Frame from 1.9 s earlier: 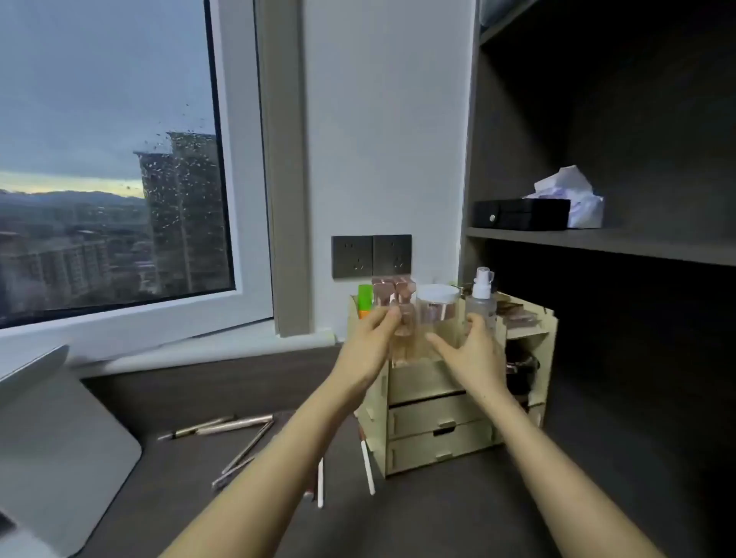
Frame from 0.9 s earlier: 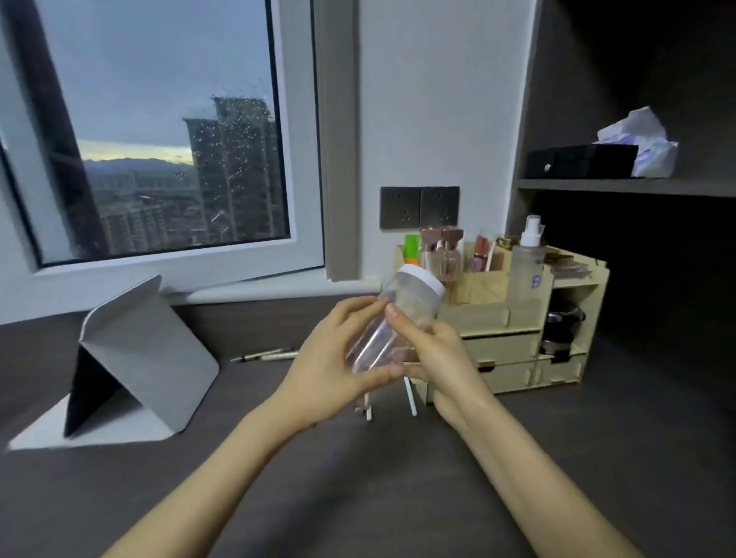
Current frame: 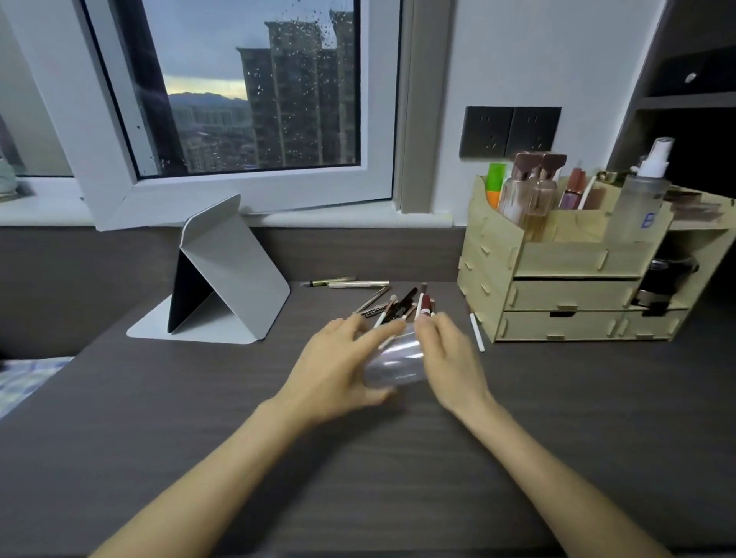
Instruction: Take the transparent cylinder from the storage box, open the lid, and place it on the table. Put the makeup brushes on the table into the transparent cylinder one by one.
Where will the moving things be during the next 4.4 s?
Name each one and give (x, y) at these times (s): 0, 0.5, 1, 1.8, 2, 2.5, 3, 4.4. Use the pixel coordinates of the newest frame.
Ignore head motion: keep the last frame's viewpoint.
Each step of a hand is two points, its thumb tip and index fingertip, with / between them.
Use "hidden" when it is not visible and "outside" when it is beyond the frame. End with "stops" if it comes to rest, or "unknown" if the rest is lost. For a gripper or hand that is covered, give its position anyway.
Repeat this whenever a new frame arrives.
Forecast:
transparent plastic cylinder jar: (394, 358) (317, 318) (289, 313) (307, 306) (311, 308) (320, 327) (309, 316) (321, 329)
white round lid: (441, 338) (452, 333) (430, 378) (419, 374) stops
red mascara tube: (424, 305) (424, 305) (424, 305) (411, 285) (388, 241) (316, 324) (303, 324) hidden
thick black mascara tube: (398, 308) (398, 308) (398, 308) (398, 308) (398, 308) (395, 312) (393, 315) (329, 337)
left hand: (391, 391)/(400, 322) (342, 332)/(311, 277) (316, 320)/(271, 282) (329, 333)/(286, 279) (330, 335)/(288, 280) (326, 346)/(307, 295) (321, 341)/(291, 291) (324, 351)/(310, 299)
right hand: (420, 310)/(423, 343) (438, 351)/(454, 310) (436, 392)/(442, 372) (417, 293)/(421, 300) (384, 255)/(389, 247) (338, 319)/(341, 315) (408, 301)/(399, 298) (349, 328)/(337, 320)

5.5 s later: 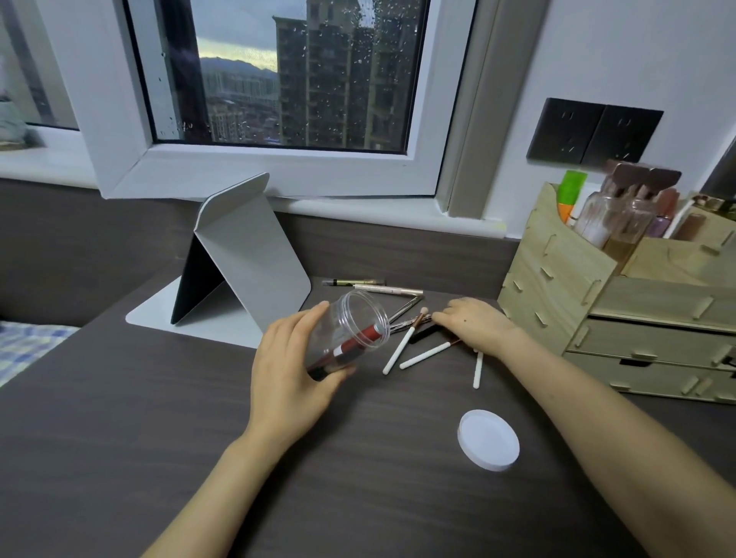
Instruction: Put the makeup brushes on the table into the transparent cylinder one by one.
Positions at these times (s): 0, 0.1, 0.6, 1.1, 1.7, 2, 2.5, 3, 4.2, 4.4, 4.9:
transparent plastic cylinder jar: (346, 334) (347, 337) (348, 337) (366, 354) (347, 336) (327, 324) (327, 322) (352, 342) (334, 327) (337, 330) (351, 348)
red mascara tube: (348, 346) (349, 349) (349, 350) (369, 364) (355, 348) (335, 337) (334, 333) hidden (336, 337) (341, 339) hidden
thick black mascara tube: (331, 364) (334, 366) (334, 366) (346, 380) (335, 362) (320, 352) (320, 348) hidden hidden hidden hidden
thin black makeup brush: (425, 333) (424, 330) (438, 318) (388, 370) hidden hidden hidden hidden hidden hidden hidden
silver cosmetic pencil: (401, 326) (401, 326) (401, 326) (401, 326) (401, 326) (396, 329) (406, 284) (370, 362) hidden hidden hidden
slim metallic eyebrow pencil: (404, 308) (404, 308) (404, 308) (404, 308) (404, 308) (404, 308) (404, 308) (404, 308) (401, 260) (394, 307) (381, 335)
left hand: (353, 365)/(326, 301) (353, 367)/(328, 303) (350, 371)/(331, 304) (367, 374)/(351, 317) (354, 372)/(329, 306) (341, 358)/(307, 296) (336, 356)/(304, 293) (348, 368)/(340, 309) (337, 357)/(311, 297) (342, 358)/(315, 297) (354, 376)/(342, 312)
right hand: (451, 321)/(439, 319) (450, 318)/(440, 317) (482, 330)/(465, 320) (444, 378)/(407, 357) (464, 336)/(451, 341) (421, 315)/(416, 315) (425, 306)/(420, 303) (386, 366)/(384, 354) (414, 276)/(401, 262) (422, 310)/(407, 316) (374, 337)/(379, 331)

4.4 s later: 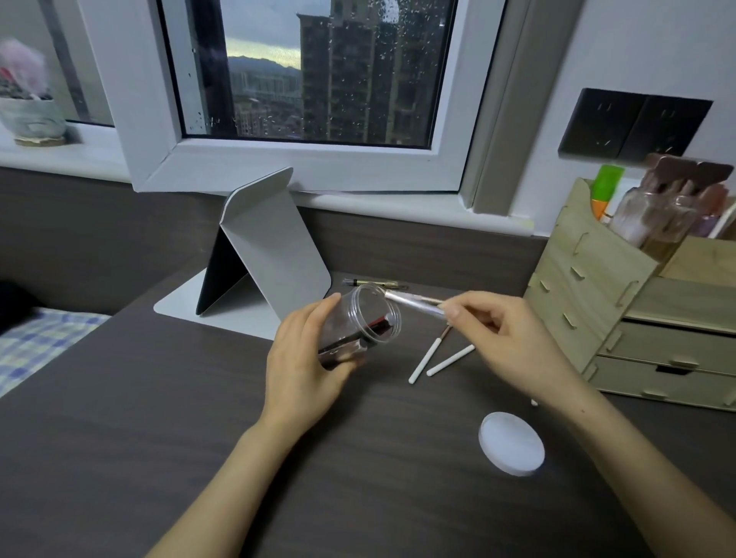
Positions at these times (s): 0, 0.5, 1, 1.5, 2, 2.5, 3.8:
transparent plastic cylinder jar: (358, 326) (371, 343) (352, 320) (343, 315) (376, 343) (362, 331) (374, 338)
slim metallic eyebrow pencil: (416, 304) (403, 333) hidden hidden hidden hidden hidden
pale pink cosmetic pen: (423, 298) (423, 298) (408, 332) (409, 283) (406, 338) hidden hidden
gold and black cosmetic pencil: (375, 283) (375, 283) (375, 283) (375, 283) (375, 283) (375, 283) (424, 321)
left hand: (362, 353)/(337, 292) (373, 372)/(363, 307) (365, 356)/(332, 291) (358, 349)/(321, 287) (366, 364)/(363, 305) (363, 363)/(346, 297) (370, 364)/(355, 304)
right hand: (445, 307)/(429, 313) (396, 334)/(401, 327) (422, 328)/(425, 324) (437, 298)/(430, 302) (418, 340)/(439, 331) (432, 282)/(423, 300) (463, 343)/(452, 343)

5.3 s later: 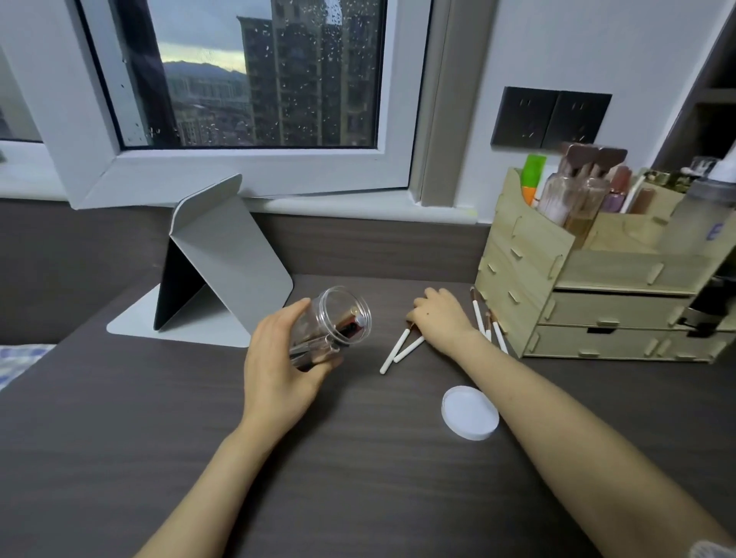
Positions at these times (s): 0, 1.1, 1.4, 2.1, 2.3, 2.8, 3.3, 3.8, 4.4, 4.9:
transparent plastic cylinder jar: (328, 328) (338, 333) (336, 335) (324, 323) (326, 325) (322, 325) (329, 333) (337, 333) stops
white fluffy-tipped makeup brush: (397, 347) (366, 330) (342, 342) (322, 327) (325, 328) (319, 328) (333, 337) stops
white makeup brush: (409, 349) (409, 349) (407, 333) (403, 312) (408, 282) (395, 301) (346, 333) hidden hidden hidden
white makeup brush: (488, 328) (488, 328) (488, 328) (488, 328) (488, 328) (488, 328) (488, 328) (463, 313) (429, 291) (350, 330)
left hand: (339, 359)/(308, 302) (341, 359)/(320, 303) (341, 365)/(322, 305) (333, 355)/(304, 299) (336, 356)/(309, 299) (330, 355)/(301, 300) (339, 360)/(317, 303) (340, 364)/(319, 305) stops
right hand: (421, 312)/(409, 315) (423, 314)/(422, 320) (367, 322)/(351, 332) (440, 314)/(434, 312) (455, 293)/(447, 295) (448, 291)/(435, 299) (356, 317)/(353, 333) (494, 343)/(497, 328) (409, 300)/(406, 292) (452, 303)/(443, 311)

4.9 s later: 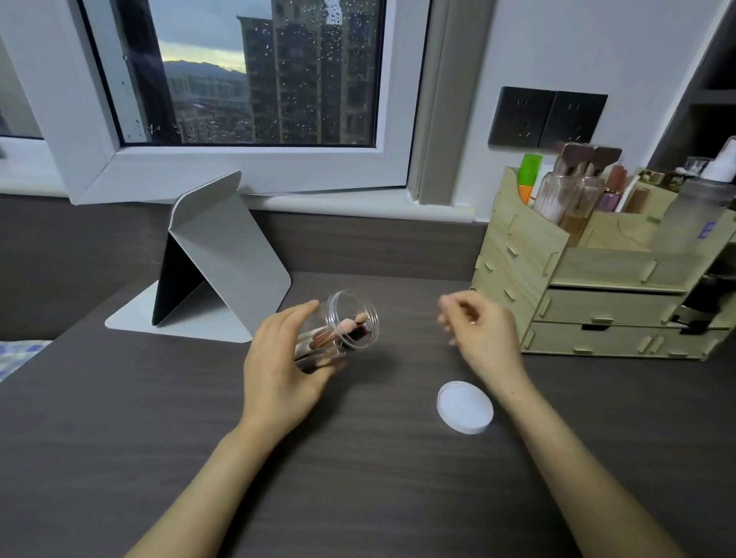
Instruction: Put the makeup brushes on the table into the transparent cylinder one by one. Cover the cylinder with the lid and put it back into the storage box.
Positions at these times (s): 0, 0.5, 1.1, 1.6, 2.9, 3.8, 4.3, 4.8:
transparent plastic cylinder jar: (335, 330) (337, 330) (339, 331) (324, 319) (324, 321) (342, 327) (364, 336) (376, 344)
white round lid: (465, 406) (465, 406) (465, 406) (465, 406) (465, 406) (451, 324) (395, 310) (409, 313)
white makeup brush: (488, 321) (488, 314) (387, 292) (323, 308) hidden hidden hidden hidden
small white dark-tipped makeup brush: (468, 309) (468, 309) (468, 309) (468, 309) (332, 298) hidden hidden hidden
left hand: (341, 362)/(316, 304) (342, 363)/(319, 304) (342, 363)/(319, 302) (334, 354)/(302, 296) (344, 357)/(303, 291) (361, 366)/(327, 294) (390, 383)/(360, 297) (399, 394)/(385, 311)
right hand: (448, 299)/(439, 307) (501, 332)/(498, 332) (363, 306)/(362, 295) (416, 285)/(405, 291) (348, 269)/(347, 267) (439, 320)/(442, 299) (394, 322)/(410, 314) (385, 317)/(392, 303)

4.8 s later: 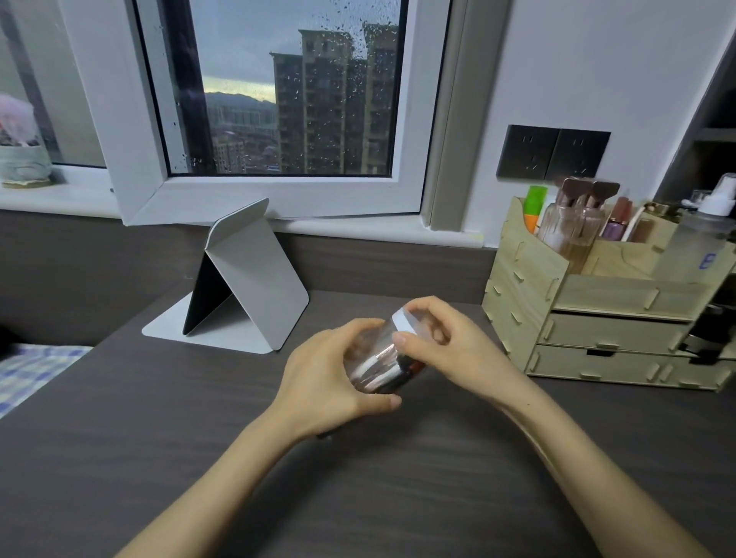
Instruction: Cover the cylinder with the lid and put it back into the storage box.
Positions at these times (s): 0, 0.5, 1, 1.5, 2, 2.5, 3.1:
transparent plastic cylinder jar: (382, 357) (402, 380) (394, 353) (496, 307) (656, 208) (639, 234) (628, 243)
white round lid: (409, 328) (442, 373) (431, 330) (549, 279) outside (687, 172) (647, 195)
left hand: (401, 403)/(391, 327) (408, 427)/(408, 343) (419, 400)/(408, 319) (514, 348)/(501, 262) (618, 229)/(646, 172) (584, 247)/(617, 204) (582, 245)/(593, 241)
right hand: (390, 332)/(398, 320) (427, 314)/(417, 330) (414, 328)/(418, 311) (495, 289)/(537, 252) (670, 168)/outside (637, 184)/(667, 159) (604, 206)/(625, 198)

